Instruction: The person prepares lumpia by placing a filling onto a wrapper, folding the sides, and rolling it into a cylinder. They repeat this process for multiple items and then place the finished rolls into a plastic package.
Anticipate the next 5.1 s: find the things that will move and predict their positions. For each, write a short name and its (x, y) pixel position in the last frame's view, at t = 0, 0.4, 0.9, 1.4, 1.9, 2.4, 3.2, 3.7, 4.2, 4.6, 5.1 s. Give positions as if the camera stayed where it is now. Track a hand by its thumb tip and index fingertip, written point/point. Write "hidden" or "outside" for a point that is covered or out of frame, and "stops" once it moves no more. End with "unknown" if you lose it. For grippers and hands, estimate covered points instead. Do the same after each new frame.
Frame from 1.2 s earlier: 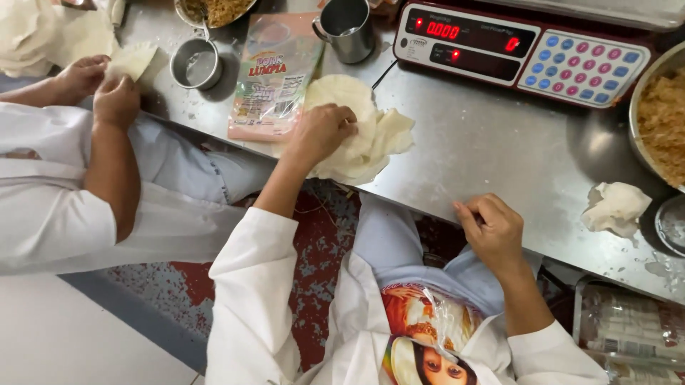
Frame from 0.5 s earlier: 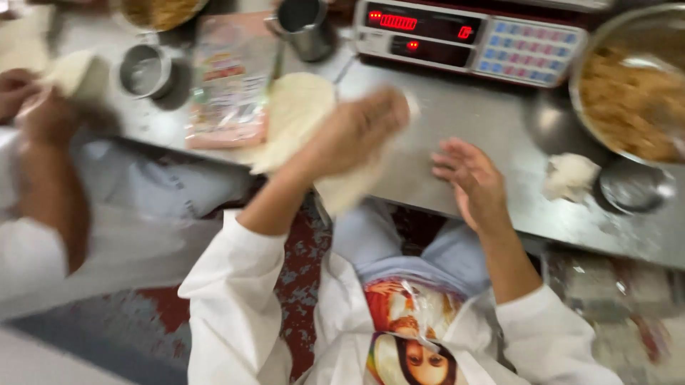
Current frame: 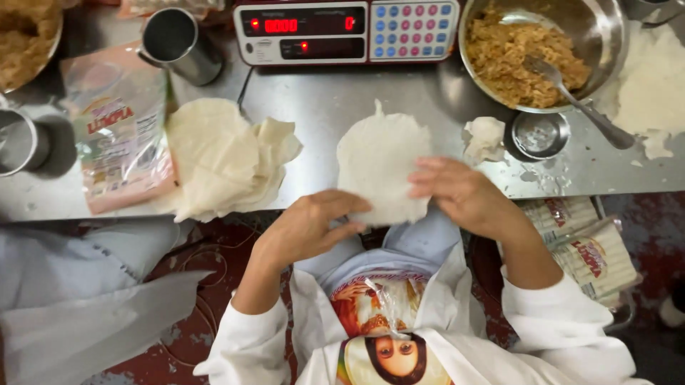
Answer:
thin lumpia wrapper: (383, 166) (400, 175) (412, 148) (398, 135) stops
metal fork: (578, 104) (578, 104) (578, 104) (578, 104) (578, 104) (584, 84) (468, 161) (559, 104) (558, 110) (558, 110) (549, 102)
portion of orange-brown filling: hidden hidden hidden hidden hidden hidden (422, 157) (391, 174) stops
left hand: (362, 217)/(364, 202) (376, 153)/(372, 147) (362, 182)/(367, 181) (409, 224)/(427, 175) (408, 232)/(421, 183) (411, 229)/(436, 178) (392, 182)/(374, 135) (377, 183)/(377, 168) (387, 180)/(385, 164) (396, 148)/(394, 144) (387, 186)/(390, 159)
right hand: (432, 192)/(412, 194) (410, 168)/(438, 111) (428, 177)/(423, 170) (516, 144)/(536, 126) (394, 144)/(397, 121) (596, 101)/(583, 90) (483, 170)/(471, 162) (563, 125)/(555, 123) (398, 176)/(402, 173) (398, 178)/(402, 172) (529, 95)/(539, 103)

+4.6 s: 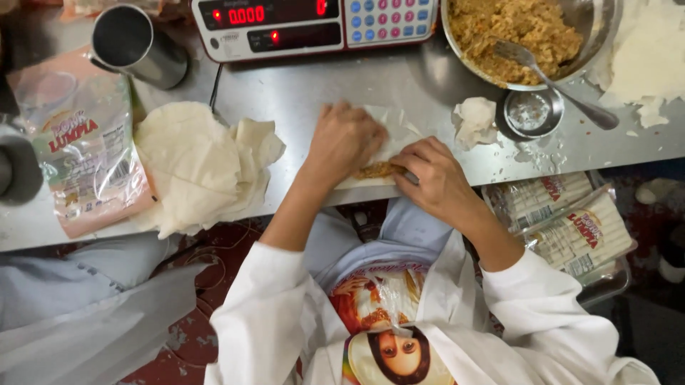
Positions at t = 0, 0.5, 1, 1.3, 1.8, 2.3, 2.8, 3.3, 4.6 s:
thin lumpia wrapper: (387, 144) (387, 144) (387, 144) (378, 140) (379, 145) (382, 141) (385, 136) (377, 129) (370, 149)
left hand: (384, 138)/(382, 133) (379, 179)/(378, 151) (346, 175)/(335, 154) (345, 164)/(336, 152) (381, 186)/(375, 170) (382, 189)/(382, 171) (382, 170)/(380, 165) (368, 167)/(372, 144) (365, 178)/(369, 155)
right hand: (389, 170)/(393, 163) (521, 70)/(532, 78) (405, 170)/(420, 156) (416, 162)/(424, 153) (391, 184)/(398, 158) (391, 187)/(389, 183) (380, 173)/(388, 167) (382, 143)/(383, 141) (378, 178)/(373, 150)

